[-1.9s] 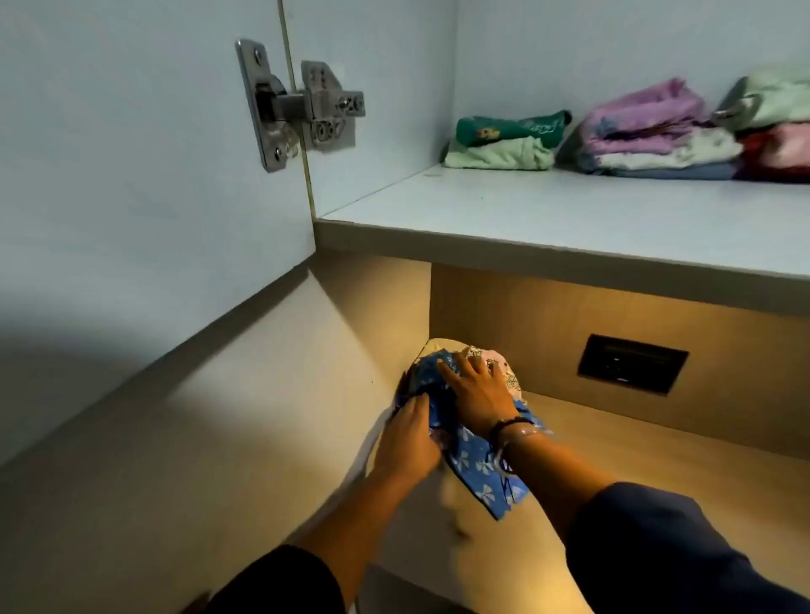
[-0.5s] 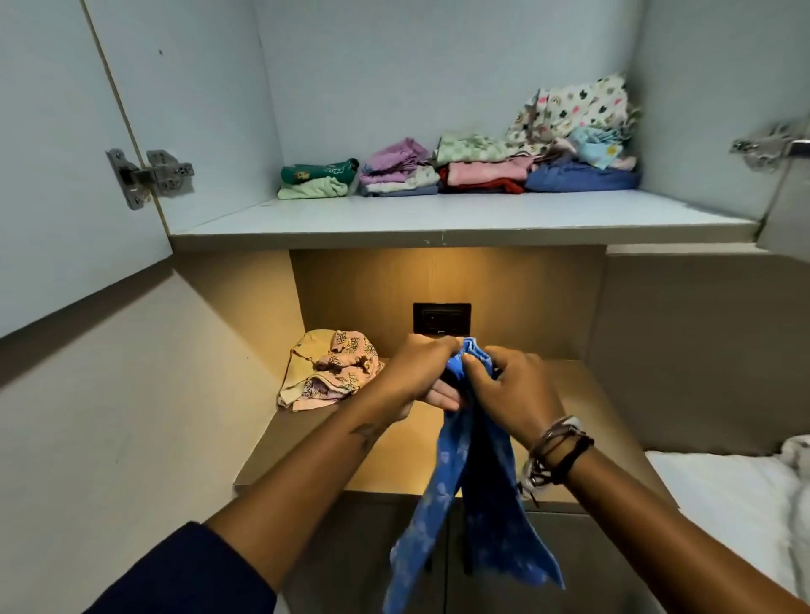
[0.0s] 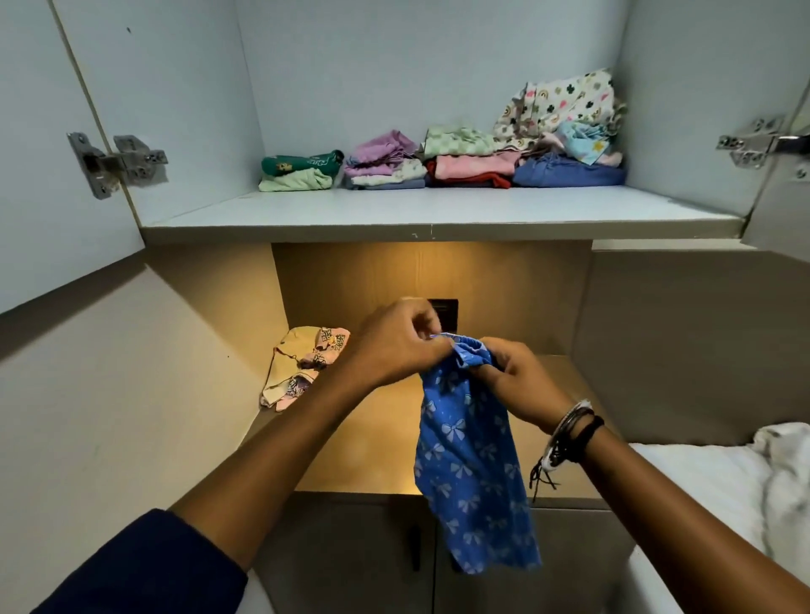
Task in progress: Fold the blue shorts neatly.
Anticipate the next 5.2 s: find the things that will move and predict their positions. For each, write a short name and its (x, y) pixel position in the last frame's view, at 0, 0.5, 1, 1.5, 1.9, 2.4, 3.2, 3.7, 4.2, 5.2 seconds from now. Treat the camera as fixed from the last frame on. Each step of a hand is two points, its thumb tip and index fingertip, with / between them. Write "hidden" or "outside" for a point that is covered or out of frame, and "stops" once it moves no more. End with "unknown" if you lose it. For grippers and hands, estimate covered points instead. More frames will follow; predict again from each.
blue bow-print shorts: (471, 453) (383, 364) (392, 368) (432, 419) (458, 413) (475, 408) (474, 402) (494, 416) (495, 417) (583, 417)
left hand: (455, 342)/(443, 335) (410, 305)/(416, 304) (354, 306)/(358, 308) (361, 409)/(365, 413) (448, 378)/(437, 395) (438, 436)/(418, 443) (469, 387)/(463, 397) (490, 428)/(465, 430) (490, 433)/(485, 440) (574, 440)/(567, 418)
right hand: (468, 360)/(451, 359) (415, 413)/(410, 396) (453, 439)/(456, 432) (485, 430)/(486, 405) (478, 437)/(481, 421) (433, 441)/(451, 454) (476, 428)/(473, 427) (498, 452)/(512, 439) (504, 465)/(501, 441) (596, 439)/(603, 421)

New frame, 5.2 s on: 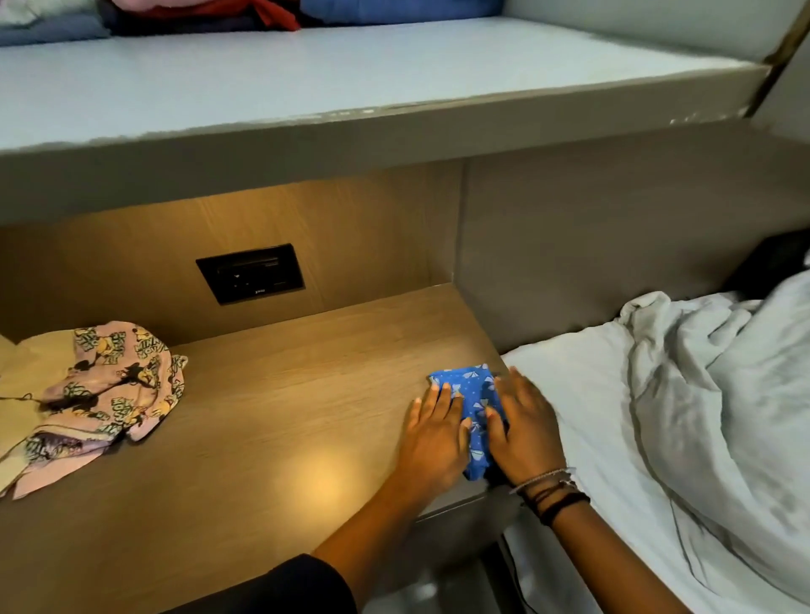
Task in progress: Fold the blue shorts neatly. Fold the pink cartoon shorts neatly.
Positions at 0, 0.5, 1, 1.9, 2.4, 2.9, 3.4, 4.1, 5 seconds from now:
blue bow-print shorts: (473, 411) (441, 427) (406, 453) stops
pink cartoon shorts: (114, 386) (114, 386) (114, 386) (131, 380) (224, 447) (282, 500) (299, 482) (211, 475) (269, 373)
left hand: (467, 418)/(456, 384) (436, 434)/(422, 396) (84, 446)/(52, 404) (16, 379)/(33, 347) (121, 415)/(149, 423) (176, 455)/(177, 448) (216, 568)/(235, 531) (172, 402)/(153, 415) (220, 355)/(224, 336)
right hand: (491, 410)/(497, 381) (468, 438)/(476, 400) (140, 449)/(154, 404) (166, 318)/(150, 308) (260, 400)/(277, 396) (291, 390)/(292, 374) (348, 588)/(316, 539) (159, 404)/(188, 367) (281, 348)/(269, 325)

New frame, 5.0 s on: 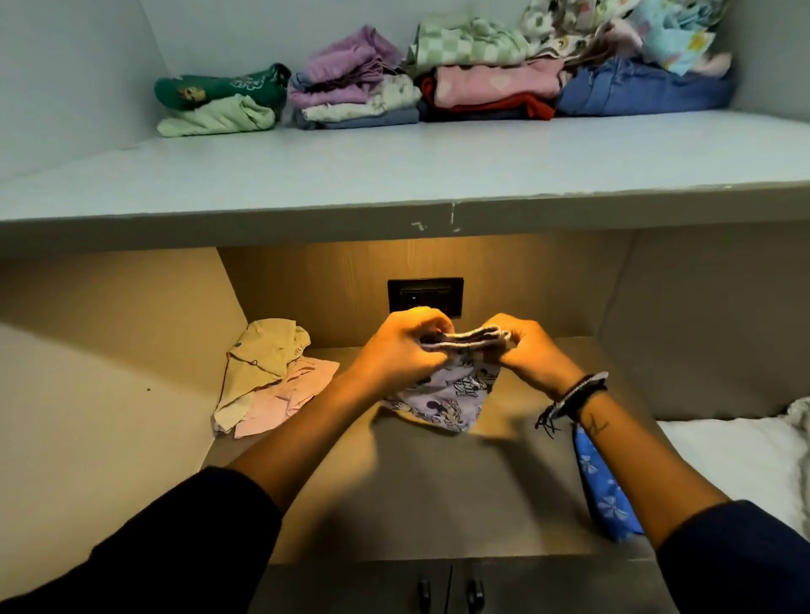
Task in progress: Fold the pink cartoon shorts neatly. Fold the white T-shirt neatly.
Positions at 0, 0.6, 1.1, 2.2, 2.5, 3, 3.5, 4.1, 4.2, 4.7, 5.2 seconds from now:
pink cartoon shorts: (453, 380) (462, 505) (448, 498) (619, 445) (625, 459) (613, 454) stops
cream-white T-shirt: (259, 361) (259, 361) (259, 361) (259, 361) (259, 361) (259, 361) (269, 343) (325, 394) (338, 407) (395, 418) (436, 372)
left hand: (444, 352)/(449, 338) (450, 523)/(428, 471) (434, 501)/(405, 454) (613, 433)/(604, 423) (610, 468)/(591, 442) (346, 411)/(341, 390) (249, 382)/(245, 357) (286, 332)/(299, 327) (291, 325)/(303, 324) (334, 368)/(331, 364) (336, 386)/(338, 386)
right hand: (478, 359)/(471, 338) (482, 493)/(480, 484) (467, 517)/(465, 475) (651, 431)/(633, 426) (658, 466)/(649, 462) (462, 437)/(463, 413) (302, 414)/(308, 400) (358, 367)/(357, 374) (385, 371)/(390, 380) (490, 350)/(472, 352) (529, 367)/(519, 366)

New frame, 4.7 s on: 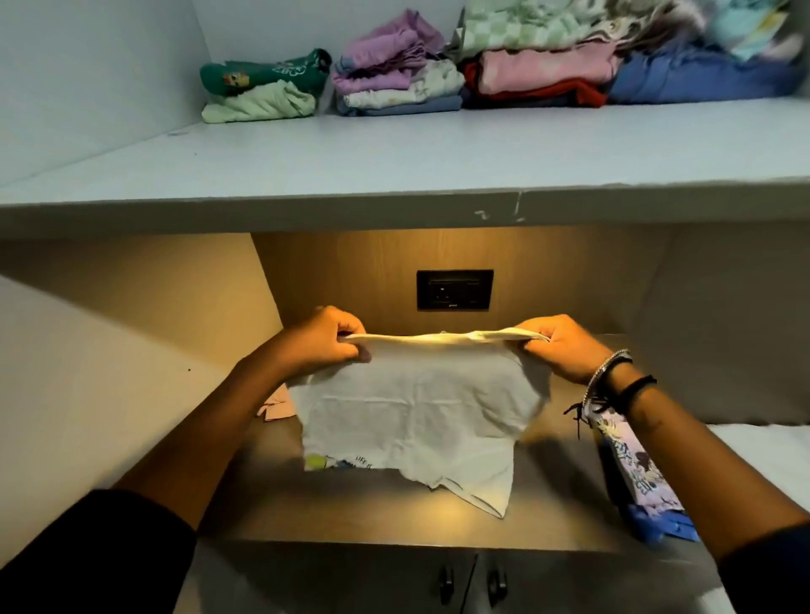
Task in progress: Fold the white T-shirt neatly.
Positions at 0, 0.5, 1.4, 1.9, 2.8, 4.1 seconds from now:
cream-white T-shirt: (424, 408) (470, 365) (448, 471) (452, 453) (437, 476) (422, 490)
left hand: (368, 356)/(365, 352) (371, 374)/(375, 374) (384, 455)/(384, 418) (426, 531)/(417, 507) (428, 476)/(417, 489) (409, 486)/(411, 494)
right hand: (525, 344)/(506, 345) (565, 363)/(556, 362) (510, 425)/(528, 393) (450, 422)/(447, 397) (478, 481)/(488, 505) (435, 479)/(450, 493)

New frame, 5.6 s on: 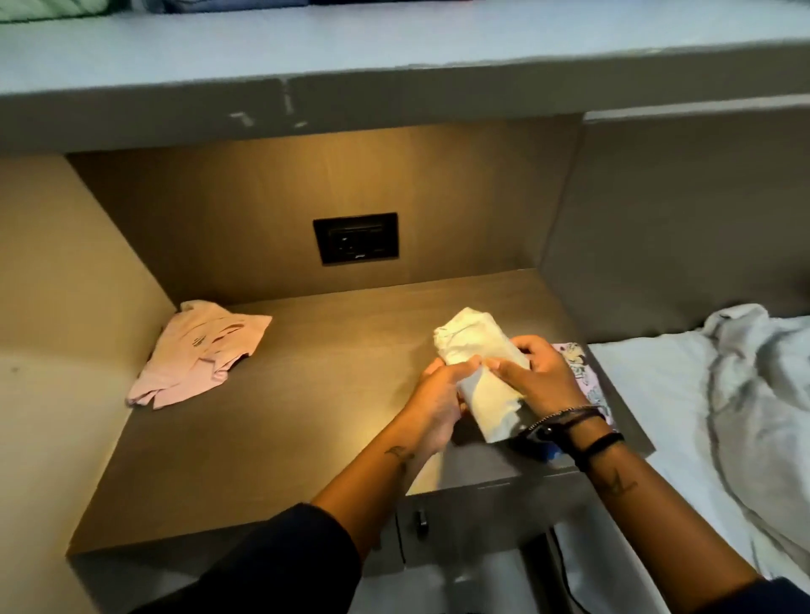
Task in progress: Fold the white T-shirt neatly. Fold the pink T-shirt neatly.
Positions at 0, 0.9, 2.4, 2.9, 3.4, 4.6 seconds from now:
cream-white T-shirt: (485, 370) (533, 386) stops
pink floral T-shirt: (197, 351) (197, 351) (313, 382) (322, 310) (346, 387) (364, 422)
left hand: (480, 363)/(478, 349) (386, 383)/(385, 367) (293, 333)/(285, 306) (229, 234)/(239, 241) (279, 466)/(282, 458) (343, 540)/(342, 484)
right hand: (489, 360)/(500, 350) (485, 371)/(488, 345) (362, 319)/(372, 326) (410, 211)/(395, 217) (436, 412)/(442, 422) (345, 389)/(347, 378)

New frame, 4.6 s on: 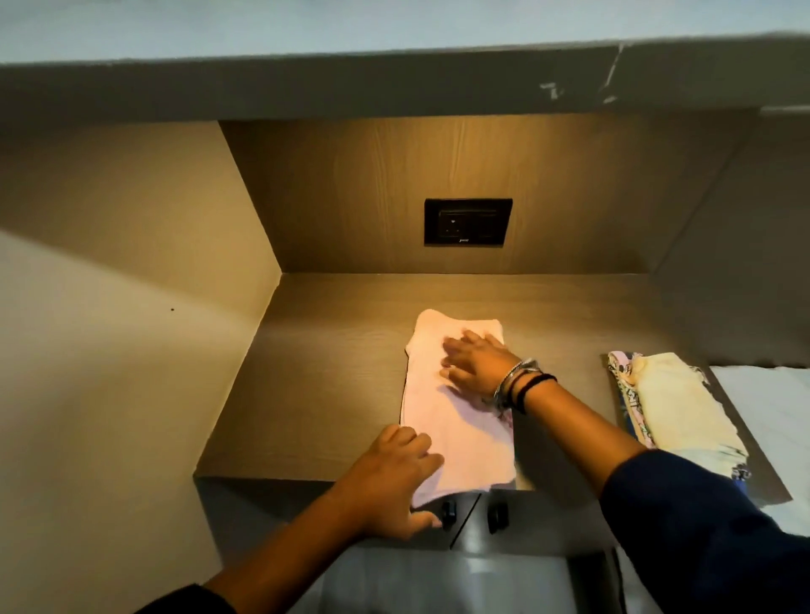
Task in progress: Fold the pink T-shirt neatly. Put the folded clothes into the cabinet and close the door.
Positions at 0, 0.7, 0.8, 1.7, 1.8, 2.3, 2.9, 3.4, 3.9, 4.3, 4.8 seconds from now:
blue bow-print shorts: (675, 475) (675, 475) (675, 475) (675, 475) (675, 475) (675, 475) (675, 475) (675, 475) (675, 475) (673, 522) hidden
pink cartoon shorts: (624, 386) (624, 386) (624, 386) (624, 386) (624, 386) (624, 386) (624, 386) (624, 386) (624, 386) (639, 408) outside
cream-white T-shirt: (683, 411) (683, 411) (683, 411) (683, 411) (683, 411) (683, 411) (683, 411) (683, 411) (683, 411) (779, 533) hidden
pink floral T-shirt: (458, 408) (455, 410) (450, 407) (444, 394) (443, 411) (429, 422) (457, 414) (712, 364) (704, 394) (724, 438) hidden
left hand: (441, 519)/(437, 464) (425, 421)/(434, 416) (415, 389)/(424, 388) (428, 433)/(433, 421) (426, 426)/(425, 433) (409, 384)/(400, 389) (445, 413)/(452, 424) (680, 372)/(684, 360) (680, 393)/(647, 409) (694, 436)/(675, 441) outside
right hand: (444, 372)/(442, 361) (495, 420)/(497, 433) (480, 391)/(497, 408) (483, 432)/(474, 427) (478, 426)/(478, 428) (444, 407)/(471, 416) (465, 422)/(476, 428) (700, 375)/(707, 387) (693, 397)/(706, 418) (700, 433)/(692, 443) outside

